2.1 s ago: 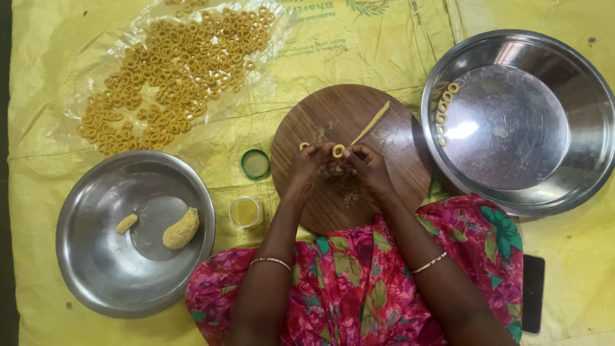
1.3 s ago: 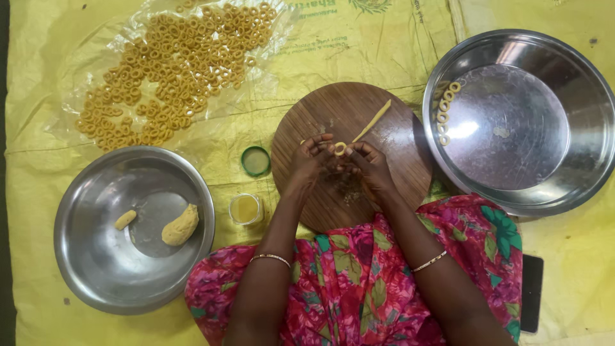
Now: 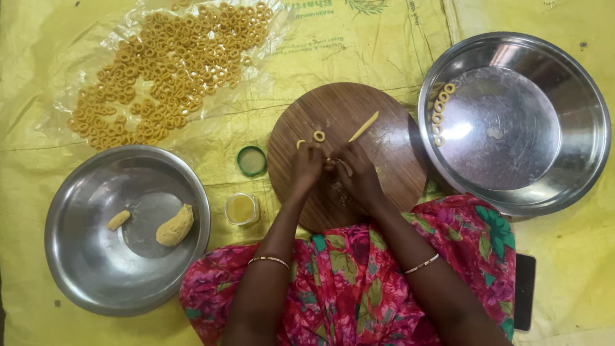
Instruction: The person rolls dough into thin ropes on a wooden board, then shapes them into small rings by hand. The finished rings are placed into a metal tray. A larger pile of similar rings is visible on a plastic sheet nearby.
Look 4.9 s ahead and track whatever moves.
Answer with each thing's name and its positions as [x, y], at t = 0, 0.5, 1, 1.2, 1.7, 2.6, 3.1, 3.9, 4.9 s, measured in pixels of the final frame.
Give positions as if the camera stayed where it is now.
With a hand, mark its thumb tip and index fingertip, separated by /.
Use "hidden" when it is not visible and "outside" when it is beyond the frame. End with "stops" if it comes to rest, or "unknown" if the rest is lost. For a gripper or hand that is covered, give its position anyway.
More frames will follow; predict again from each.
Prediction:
dough rope: [359, 132] [353, 137] [354, 139] [355, 138] [360, 138] [358, 140] [357, 149] stops
small dough ring: hidden [340, 159] [338, 161] [337, 162] [306, 164] stops
small dough ring: hidden hidden hidden hidden hidden [326, 149] [343, 154] hidden [284, 146]
left hand: [319, 147]/[319, 151] [332, 153]/[333, 152] [333, 152]/[334, 152] [334, 157]/[333, 156] [337, 157]/[333, 152] [324, 140]/[323, 138] [335, 145]/[338, 147] [296, 138]/[288, 128] [288, 144]/[284, 136]
right hand: [336, 164]/[333, 154] [350, 160]/[348, 157] [342, 158]/[344, 155] [348, 158]/[344, 153] [344, 163]/[343, 153] [343, 168]/[340, 162] [349, 151]/[345, 148] [372, 139]/[368, 133] [409, 150]/[417, 126]

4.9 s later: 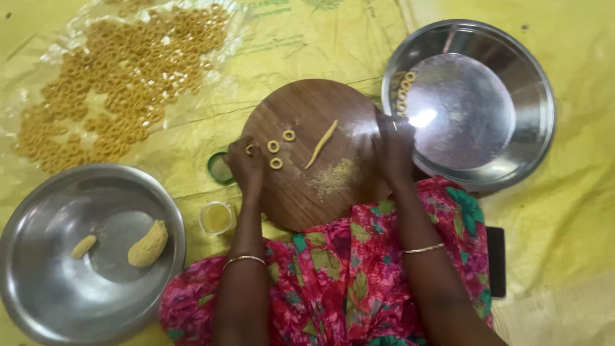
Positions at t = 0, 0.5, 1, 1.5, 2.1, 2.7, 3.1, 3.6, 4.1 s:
small dough ring: [273, 146] [273, 146] [273, 146] [273, 146] [273, 146] [273, 146] [275, 148] [277, 150] [302, 146]
small dough ring: [251, 149] [254, 151] [279, 147] [308, 143] [358, 123] [397, 108] stops
left hand: [255, 146]/[251, 139] [247, 152]/[248, 138] [248, 149]/[247, 134] [306, 142]/[299, 132] [302, 142]/[301, 136] [299, 143]/[303, 140] [292, 138]/[298, 135] [272, 150]/[273, 144] [300, 147]/[294, 136]
right hand: [376, 140]/[380, 116] [390, 147]/[391, 141] [321, 149]/[313, 142] [320, 145]/[312, 139] [345, 124]/[344, 120] [405, 110]/[407, 107] [408, 111]/[407, 107] [350, 125]/[348, 118] [315, 151]/[311, 142]

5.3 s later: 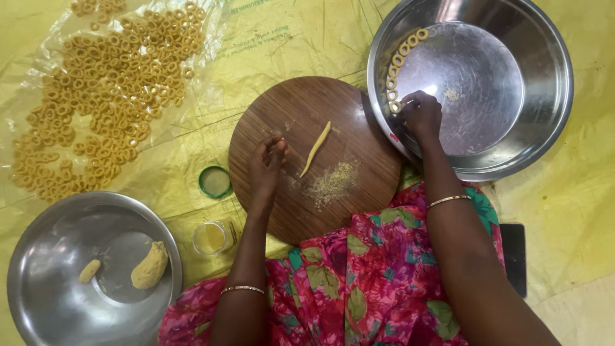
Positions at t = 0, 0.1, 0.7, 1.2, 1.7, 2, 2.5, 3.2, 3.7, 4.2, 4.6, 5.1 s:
small dough ring: [279, 141] [279, 141] [279, 141] [279, 141] [279, 141] [279, 141] [280, 143] [295, 147] [312, 147] [407, 129] stops
small dough ring: hidden hidden [272, 166] [340, 141] [400, 119] stops
left hand: [282, 142]/[279, 135] [278, 144]/[275, 138] [270, 162]/[266, 158] [304, 153]/[300, 141] [298, 148]/[298, 144] [298, 147]/[300, 144] [276, 154]/[274, 142] [290, 151]/[284, 136] [304, 153]/[302, 142] [300, 151]/[292, 139] [298, 148]/[288, 135] [296, 148]/[287, 136]
right hand: [407, 105]/[404, 103] [408, 104]/[405, 101] [322, 158]/[318, 153] [335, 137]/[333, 131] [409, 118]/[407, 120] [409, 116]/[410, 117] [414, 112]/[415, 109] [309, 157]/[304, 144] [321, 147]/[319, 140] [416, 127]/[414, 126] [419, 126]/[418, 124] [418, 129]/[416, 130]

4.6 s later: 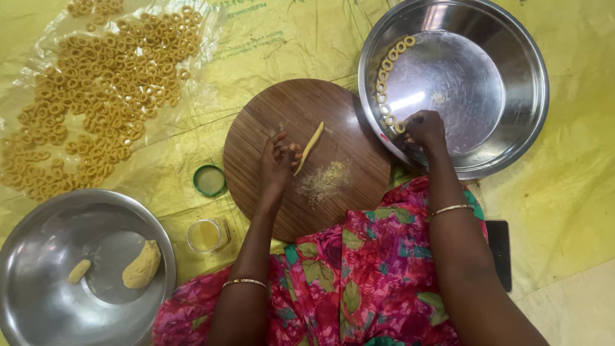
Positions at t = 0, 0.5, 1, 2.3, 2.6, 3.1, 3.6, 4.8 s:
dough rope: [309, 147] [309, 147] [309, 147] [294, 148] [278, 144] [296, 142] [293, 152] [295, 136]
small dough ring: [399, 128] [399, 128] [396, 128] [367, 83] stops
left hand: [295, 144]/[284, 132] [293, 144]/[283, 133] [292, 143]/[282, 133] [229, 138]/[228, 129] [215, 136]/[215, 125] [209, 137]/[210, 127] [207, 137]/[209, 127] [219, 139]/[222, 130]
right hand: [408, 125]/[407, 123] [407, 128]/[405, 128] [403, 128]/[399, 128] [294, 148]/[287, 139] [285, 149]/[277, 145] [272, 178]/[266, 150] [271, 194]/[262, 166] [270, 161]/[267, 133]

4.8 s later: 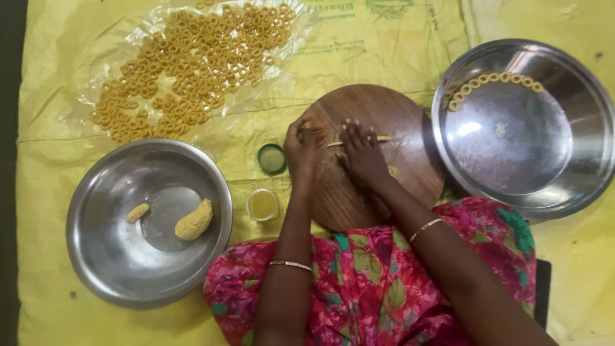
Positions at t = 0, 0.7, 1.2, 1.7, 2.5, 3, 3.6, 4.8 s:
right hand: [339, 155]/[344, 129] [349, 174]/[354, 146] [356, 175]/[358, 148] [358, 178]/[362, 149] [361, 149]/[366, 121] [364, 142]/[371, 116] [370, 151]/[377, 123] [354, 173]/[353, 144]

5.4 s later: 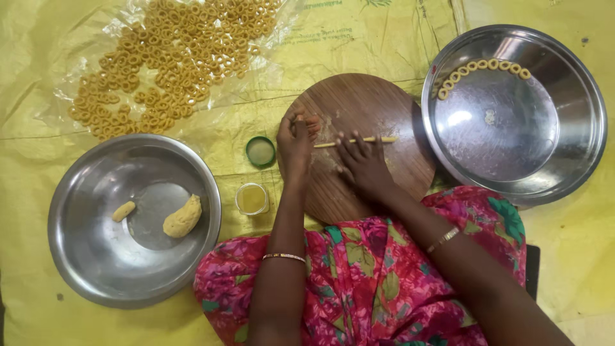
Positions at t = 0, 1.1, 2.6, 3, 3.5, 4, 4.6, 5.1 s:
left hand: [300, 117]/[303, 110] [298, 117]/[300, 112] [314, 122]/[312, 112] [309, 122]/[308, 116] [312, 119]/[310, 113] [307, 123]/[304, 121] [318, 150]/[321, 143] [314, 138]/[315, 133]
right hand: [338, 169]/[338, 140] [327, 167]/[325, 140] [361, 183]/[368, 152] [364, 173]/[372, 144] [369, 170]/[380, 141] [367, 161]/[382, 130] [395, 157]/[396, 150] [385, 146]/[387, 137]

